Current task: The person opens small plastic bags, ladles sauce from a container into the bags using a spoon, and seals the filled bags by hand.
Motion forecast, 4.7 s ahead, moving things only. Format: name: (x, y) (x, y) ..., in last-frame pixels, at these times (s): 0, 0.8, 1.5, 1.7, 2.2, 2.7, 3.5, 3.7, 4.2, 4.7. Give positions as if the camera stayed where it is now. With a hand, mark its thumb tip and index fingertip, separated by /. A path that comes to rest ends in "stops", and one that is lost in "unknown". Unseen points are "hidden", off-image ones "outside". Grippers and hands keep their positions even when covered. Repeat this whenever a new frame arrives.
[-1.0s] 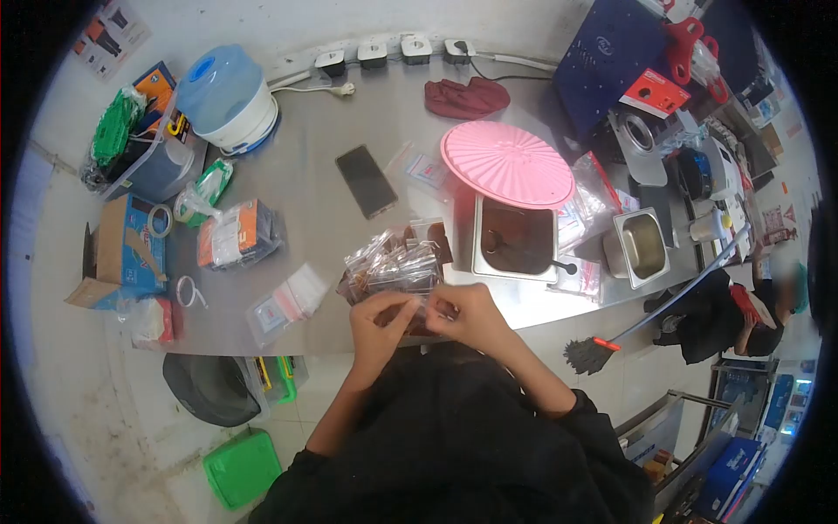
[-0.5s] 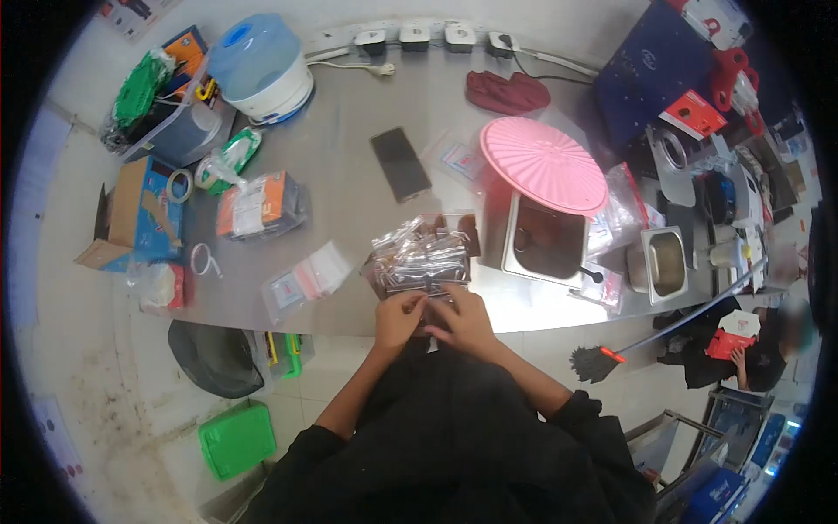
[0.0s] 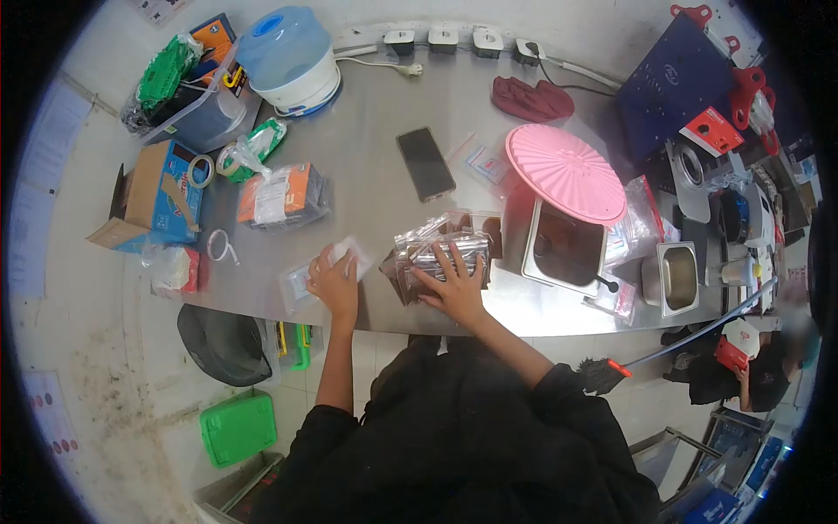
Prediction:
small clear zip bag: (343, 255) (438, 257) (502, 259) (505, 265) (525, 264) (555, 300) (494, 264) (488, 265) (483, 265) (531, 250)
black-handled ladle: (583, 270) (583, 270) (583, 270) (583, 270) (583, 270) (583, 270) (576, 254) (579, 250) (586, 275) (596, 282)
left hand: (351, 261)/(345, 253) (401, 240)/(425, 227) (495, 268)/(490, 274) (502, 272)/(493, 284) (523, 274)/(510, 285) (557, 329)/(571, 284) (508, 289)/(503, 237) (498, 285)/(495, 233) (498, 290)/(483, 243) (541, 275)/(537, 230)
right hand: (422, 300)/(413, 270) (464, 253)/(456, 253) (495, 279)/(495, 279) (500, 284)/(498, 288) (523, 285)/(523, 290) (565, 298)/(587, 295) (582, 249)/(582, 249) (581, 252)/(581, 244) (602, 271)/(594, 273) (625, 306)/(613, 300)

